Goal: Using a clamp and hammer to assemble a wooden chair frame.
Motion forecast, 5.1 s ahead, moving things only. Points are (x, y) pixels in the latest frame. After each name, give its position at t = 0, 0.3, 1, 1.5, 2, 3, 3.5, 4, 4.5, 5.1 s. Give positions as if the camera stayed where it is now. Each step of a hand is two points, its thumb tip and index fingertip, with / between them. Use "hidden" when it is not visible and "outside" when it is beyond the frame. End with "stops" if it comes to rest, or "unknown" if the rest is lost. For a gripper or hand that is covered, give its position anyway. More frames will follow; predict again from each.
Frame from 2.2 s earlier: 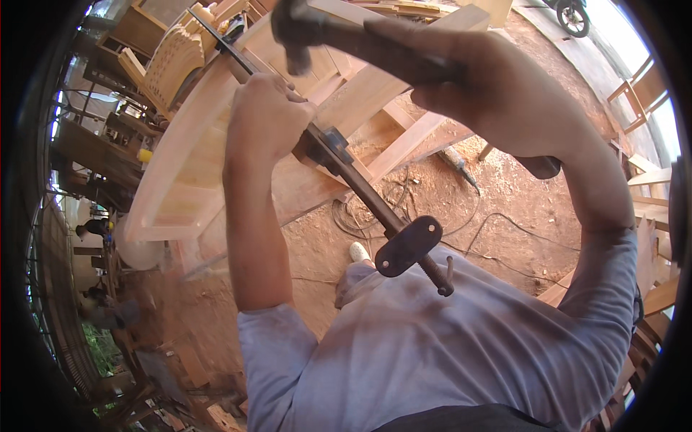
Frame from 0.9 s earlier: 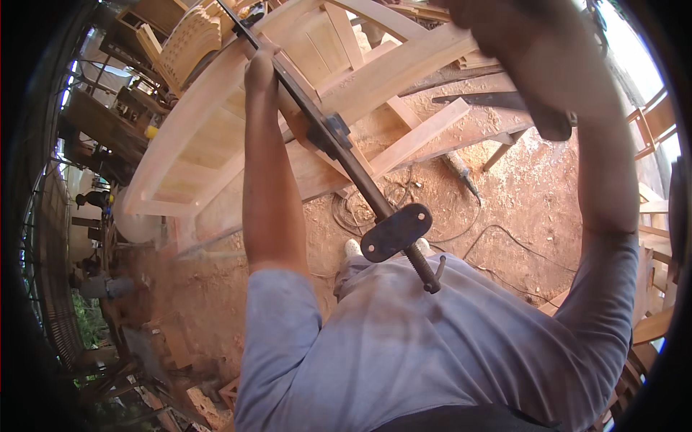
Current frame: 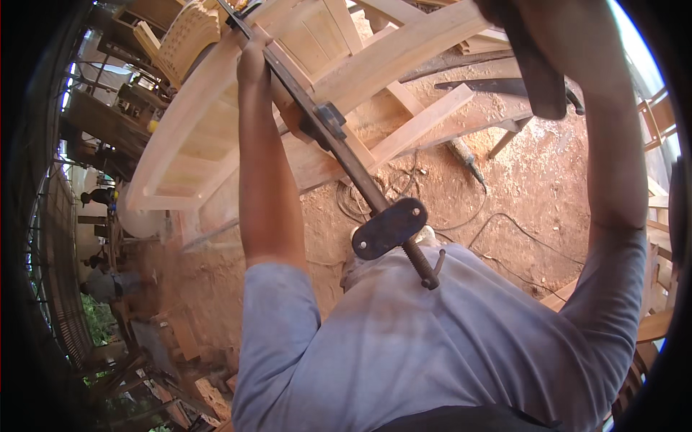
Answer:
claw hammer with dark handle: (533, 67) (365, 20) (375, 56) (373, 78) (371, 47) (453, 123) (472, 371) hidden hidden hidden
long metal bar clamp: (328, 130) (329, 128) (328, 128) (328, 128) (321, 127) (304, 123) (329, 107) (321, 109) (311, 115) (318, 134)
left hand: (262, 37)/(270, 40) (260, 33)/(270, 36) (267, 35)/(274, 38) (265, 33)/(273, 37) (258, 35)/(264, 33) (276, 22)/(286, 25) (370, 57)/(368, 54) (264, 29)/(269, 33) (407, 142)/(408, 112) (420, 184)/(400, 200)
right hand: outside (423, 55)/(378, 6) (412, 82)/(374, 40) (412, 95)/(369, 56) (411, 64)/(355, 21) (419, 141)/(422, 118) (467, 362)/(464, 364) (497, 373)/(486, 370) (466, 256)/(422, 257) (466, 204)/(462, 203)

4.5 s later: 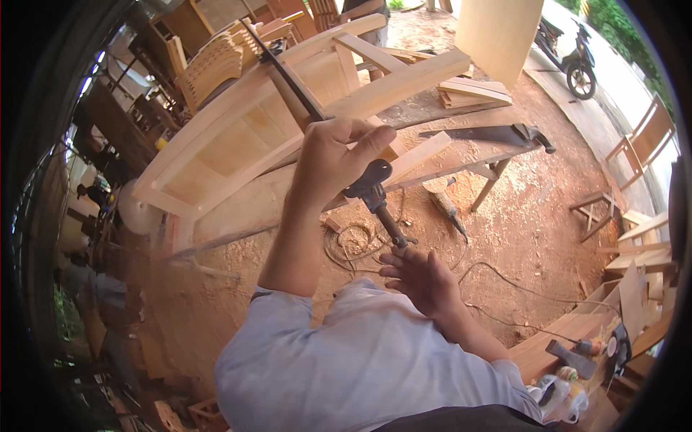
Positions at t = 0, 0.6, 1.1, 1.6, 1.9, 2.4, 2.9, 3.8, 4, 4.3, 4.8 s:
long metal bar clamp: (322, 121) (325, 134) (326, 133) (341, 127) (337, 124) (330, 153) (331, 153) (342, 152) (372, 117) (411, 84) (392, 107)
left hand: (384, 137)/(387, 123) (392, 167)/(379, 186) (388, 167)/(379, 184) (386, 164)/(374, 179) (339, 144)/(385, 142) (270, 30)/(279, 33) (265, 44)/(274, 46) (253, 42)/(260, 43) (267, 33)/(271, 36) (292, 16)/(290, 19) (311, 12)/(312, 16)
right hand: (437, 250)/(398, 253) (432, 199)/(429, 199) (358, 294)/(356, 275) (463, 190)/(469, 175) (361, 216)/(383, 184) (370, 227)/(375, 198) (366, 222)/(375, 195) (403, 207)/(411, 159) (437, 168)/(468, 129) (480, 165)/(499, 136) (450, 173)/(461, 160)

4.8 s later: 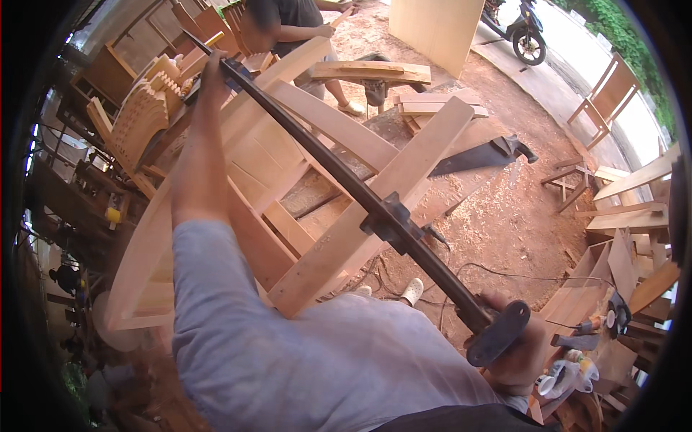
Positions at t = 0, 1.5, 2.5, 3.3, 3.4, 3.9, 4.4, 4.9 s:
long metal bar clamp: (378, 212) (368, 207) (370, 209) (369, 212) (365, 215) (362, 217) (362, 214) (351, 210)
left hand: (226, 51)/(228, 55) (228, 66)/(234, 75) (224, 66)/(228, 77) (225, 71)/(224, 79) (223, 76)/(219, 78) (212, 76)/(213, 80) (215, 72)/(220, 75) (216, 69)/(221, 74)
right hand: (475, 327)/(485, 299) (476, 307)/(465, 286) (482, 302)/(472, 280) (481, 301)/(473, 273) stops

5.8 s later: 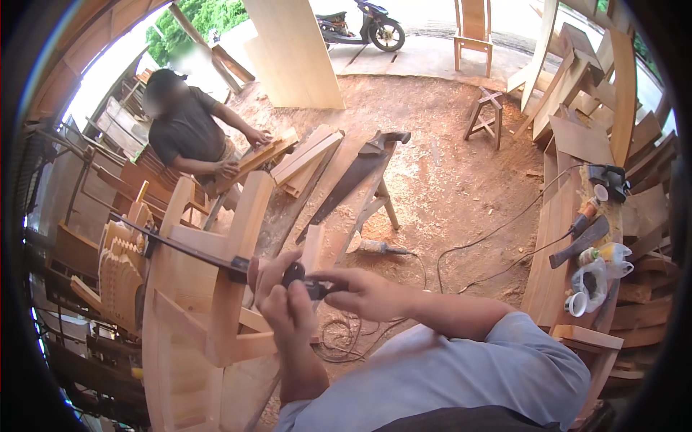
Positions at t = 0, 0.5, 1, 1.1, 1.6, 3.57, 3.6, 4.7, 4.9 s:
long metal bar clamp: (238, 268) (246, 267) (243, 265) (246, 262) (240, 268) (262, 230) (262, 230) (233, 273) (235, 275)
left hand: (292, 282)/(295, 283) (309, 269)/(308, 282) (319, 263)/(316, 276) (319, 264)/(316, 276) (307, 268)/(303, 282) (333, 251)/(332, 254) (334, 251)/(332, 254) (309, 265)/(300, 273) (310, 266)/(301, 277)
right hand: (326, 301)/(310, 280) (380, 337)/(387, 290) (367, 251)/(351, 228) (364, 245)/(355, 200) (382, 294)/(366, 262) (384, 255)/(378, 248) (384, 254)/(380, 247) (368, 292)/(334, 277) (375, 289)/(322, 287)

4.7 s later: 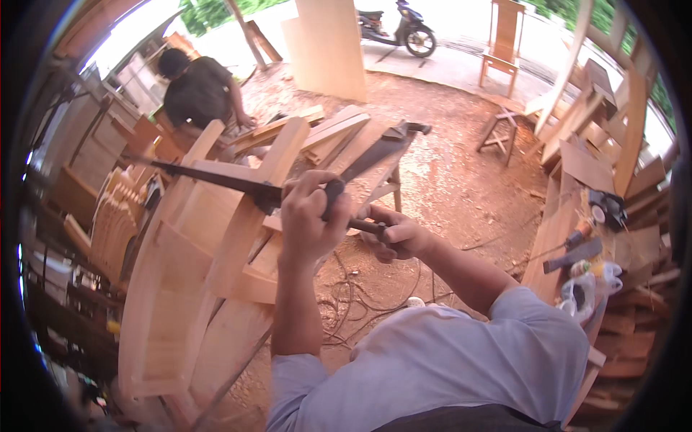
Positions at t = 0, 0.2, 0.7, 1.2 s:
right hand: (391, 232)/(357, 220) (398, 229)/(343, 228) (412, 271)/(406, 268) (408, 276)/(393, 283)

